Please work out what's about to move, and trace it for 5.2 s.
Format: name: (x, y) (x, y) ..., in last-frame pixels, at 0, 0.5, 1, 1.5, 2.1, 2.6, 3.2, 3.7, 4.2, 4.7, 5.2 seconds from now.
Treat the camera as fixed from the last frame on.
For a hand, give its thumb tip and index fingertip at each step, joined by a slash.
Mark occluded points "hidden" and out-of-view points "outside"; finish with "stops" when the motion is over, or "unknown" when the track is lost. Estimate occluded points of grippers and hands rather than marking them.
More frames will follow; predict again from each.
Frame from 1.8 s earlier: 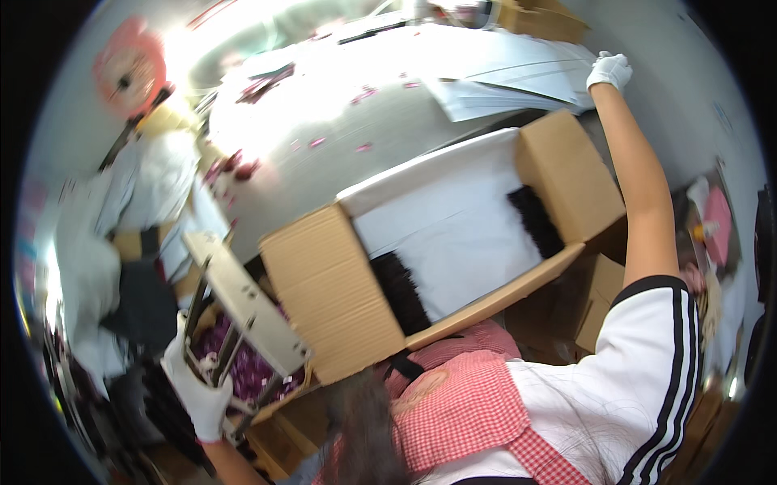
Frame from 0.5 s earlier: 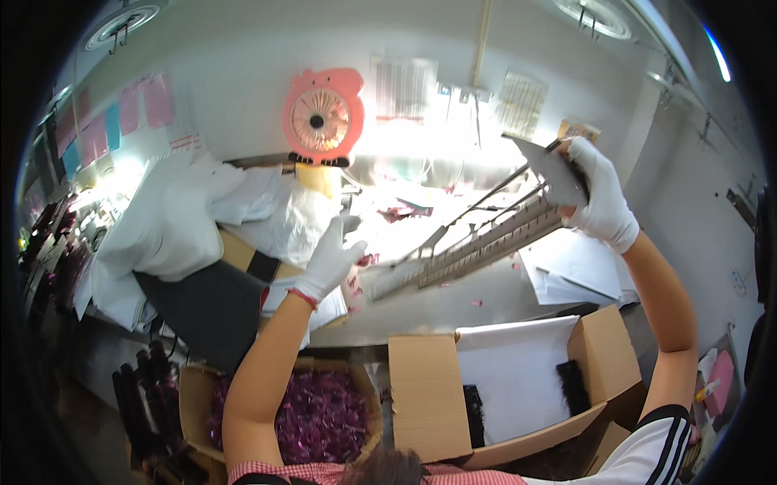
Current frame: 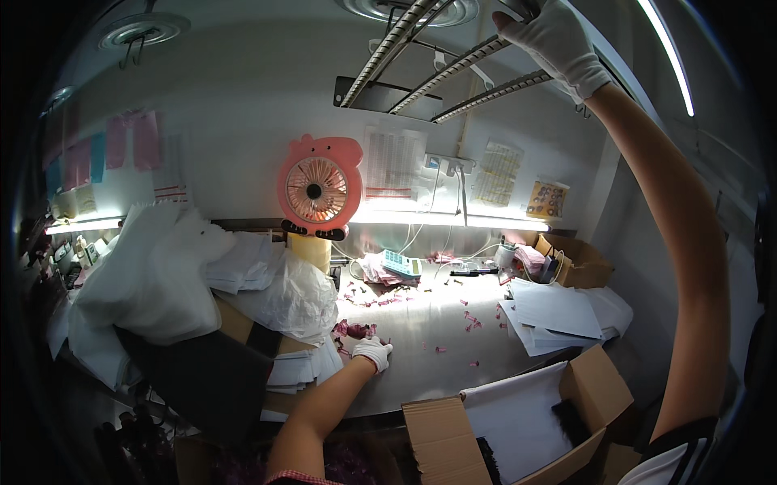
empty metal rack: (449, 63) (398, 58) hidden hidden hidden hidden hidden hidden hidden hidden hidden
few reddish tinted lenses: (357, 330) (357, 330) (357, 330) (368, 330) (325, 457) outside hidden hidden hidden hidden hidden
left hand: (386, 366)/(386, 346) (383, 341)/(382, 336) (378, 346)/(378, 341) (319, 460)/(314, 452) (287, 429)/(329, 432) (295, 467)/(310, 474) (475, 431)/(473, 430) (493, 438)/(486, 431) outside outside unknown
right hand: (500, 26)/outside (420, 8)/outside unknown

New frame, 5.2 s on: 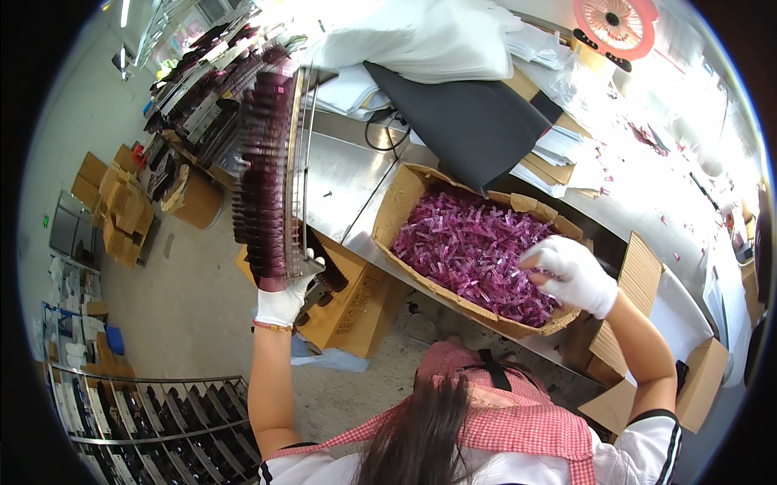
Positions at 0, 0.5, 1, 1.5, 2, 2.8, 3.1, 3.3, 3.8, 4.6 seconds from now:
metal rack with rows of tinted lenses: (274, 172) (557, 111) (685, 184) (687, 176) (679, 185) (672, 195) (665, 201) (667, 205) (660, 198) (660, 198)
stack of dark tinted lenses: hidden hidden hidden hidden hidden (709, 223) (709, 223) (709, 223) (700, 247) (713, 246)
left hand: (277, 247)/(295, 240) (555, 218)/(558, 192) (707, 232)/(716, 231) (698, 183)/(685, 172) (707, 138)/(711, 150) (653, 215)/(648, 232) (657, 258)/(667, 242) (654, 253)/(662, 240) (651, 242)/(655, 242) (684, 250)/(678, 246)
right hand: (535, 281)/(529, 269) (560, 263)/(581, 203) (727, 216)/(717, 198) (743, 177)/(741, 172) (735, 180)/(723, 181) (686, 254)/(685, 243) (665, 266)/(664, 259) (680, 268)/(685, 255) (680, 254)/(688, 227) (698, 251)/(704, 236)

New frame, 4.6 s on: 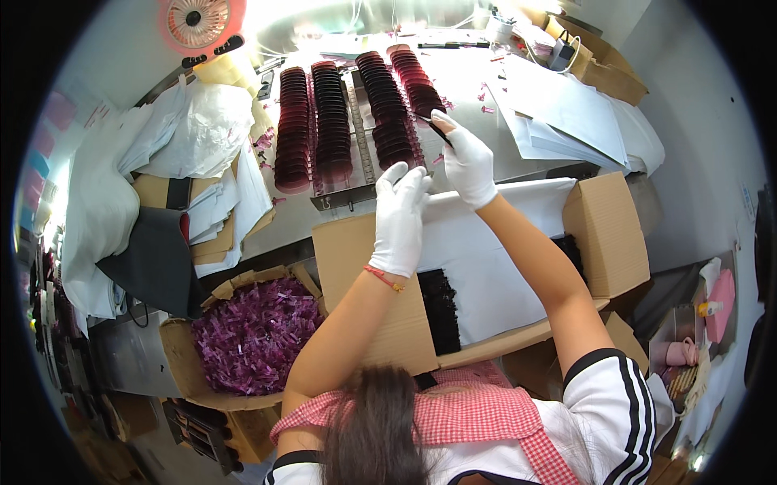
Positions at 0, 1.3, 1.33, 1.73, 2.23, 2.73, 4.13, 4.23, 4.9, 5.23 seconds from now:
stack of dark tinted lenses: (438, 130) (413, 104) (412, 104) (410, 109) (400, 113) (435, 185) (428, 175) (420, 181) (411, 188) (414, 188)
left hand: (407, 171)/(407, 164) (411, 185)/(410, 182) (412, 185)/(411, 182) (414, 185)/(413, 181) (413, 184)/(412, 180) (398, 161)/(404, 154) (397, 153)/(401, 144) (404, 166)/(401, 163) (417, 195)/(414, 182) (419, 194)/(418, 182)
right hand: (444, 139)/(433, 119) (410, 122)/(391, 91) (409, 122)/(391, 89) (414, 125)/(394, 92) (411, 118)/(389, 104) (431, 197)/(410, 168) (426, 169)/(408, 155) (421, 122)/(408, 115) (389, 81)/(384, 62) (401, 73)/(386, 59)

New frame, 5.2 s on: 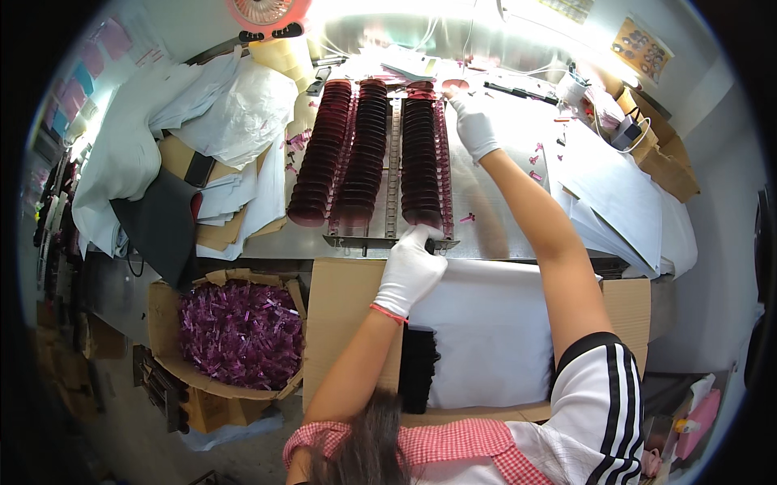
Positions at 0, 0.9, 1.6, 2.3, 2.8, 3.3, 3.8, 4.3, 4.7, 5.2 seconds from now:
stack of dark tinted lenses: (430, 246) (434, 272) (499, 283) (562, 327) stops
stack of dark tinted lenses: (365, 150) (365, 150) (365, 150) (365, 150) (365, 150) (365, 150) (353, 189) (378, 280) (401, 247) (394, 244)
left hand: (435, 251)/(438, 237) (408, 257)/(425, 237) (478, 258)/(501, 249) (555, 318)/(555, 297) (527, 305)/(527, 287) (343, 228)/(336, 213) (360, 236)/(352, 226) (371, 248)/(369, 250) (398, 249)/(394, 231) (406, 248)/(403, 234)
right hand: (458, 111)/(446, 91) (445, 94)/(441, 86) (490, 304)/(494, 262) (581, 332)/(573, 317) (543, 272)/(525, 236) (350, 205)/(375, 171) (362, 210)/(342, 183) (383, 227)/(393, 171) (371, 173)/(376, 135) (370, 176)/(358, 143)

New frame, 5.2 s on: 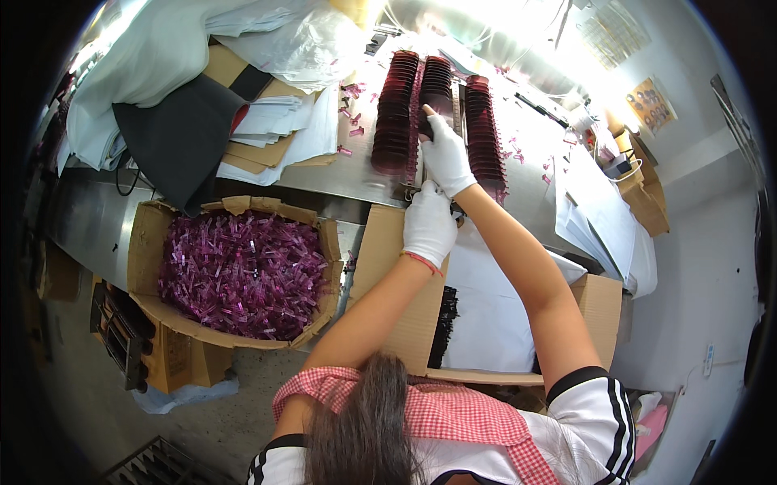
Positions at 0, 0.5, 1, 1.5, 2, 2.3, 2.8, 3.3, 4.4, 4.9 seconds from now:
stack of dark tinted lenses: (441, 203) (439, 197) (444, 193) (452, 201) (435, 174) (448, 181) (442, 193) (431, 178) (440, 191) (497, 209)
left hand: (445, 210)/(443, 198) (424, 157)/(435, 156) (447, 192)/(444, 183) (446, 205)/(449, 195) (447, 159)/(440, 154) (439, 147)/(442, 152) (439, 202)/(440, 191) (453, 176)/(442, 165) (454, 194)/(442, 179) (462, 181)/(476, 174)
right hand: (425, 139)/(425, 108) (447, 153)/(430, 127) (433, 102)/(437, 88) (422, 106)/(430, 78) (447, 102)/(434, 83) (453, 145)/(447, 125) (421, 88)/(419, 70) (440, 84)/(428, 67) (421, 71)/(410, 57) (506, 215)/(478, 179)

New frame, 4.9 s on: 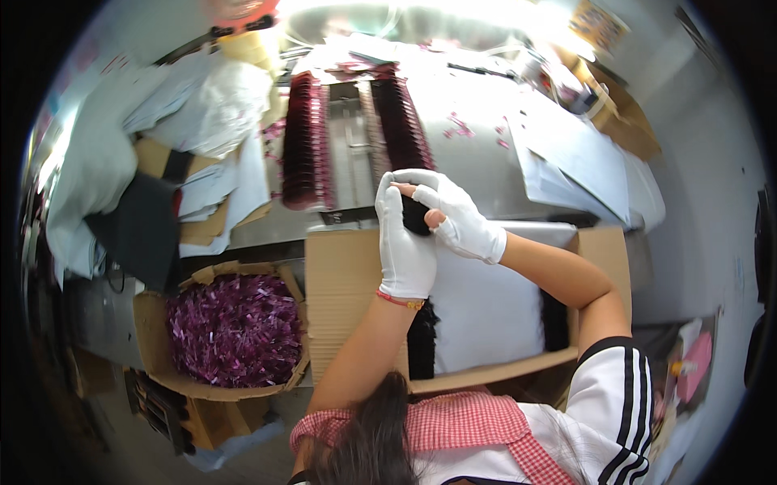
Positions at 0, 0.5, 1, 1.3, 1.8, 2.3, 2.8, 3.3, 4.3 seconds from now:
metal rack with rows of tinted lenses: (354, 143) (354, 143) (354, 143) (354, 143) (367, 145) (373, 137) stops
stack of dark tinted lenses: (415, 215) (547, 250) (547, 266) stops
stack of dark tinted lenses: (300, 139) (300, 139) (300, 139) (300, 139) (306, 162) (350, 206) (378, 201) (379, 190) (372, 197)
left hand: (382, 191)/(400, 175) (525, 261)/(517, 250) (325, 199)/(321, 168) (304, 194)/(283, 155) (322, 195)/(315, 187) (359, 225)/(346, 213) (314, 162)/(293, 133) (304, 149)/(306, 137) (315, 125)/(306, 122)
right hand: (422, 220)/(392, 185) (547, 258)/(543, 237) (537, 280)/(549, 252) (381, 241)/(375, 211) (378, 208)/(377, 210) (330, 239)/(339, 171) (367, 215)/(363, 193) (367, 206)/(357, 178) (363, 212)/(352, 190)

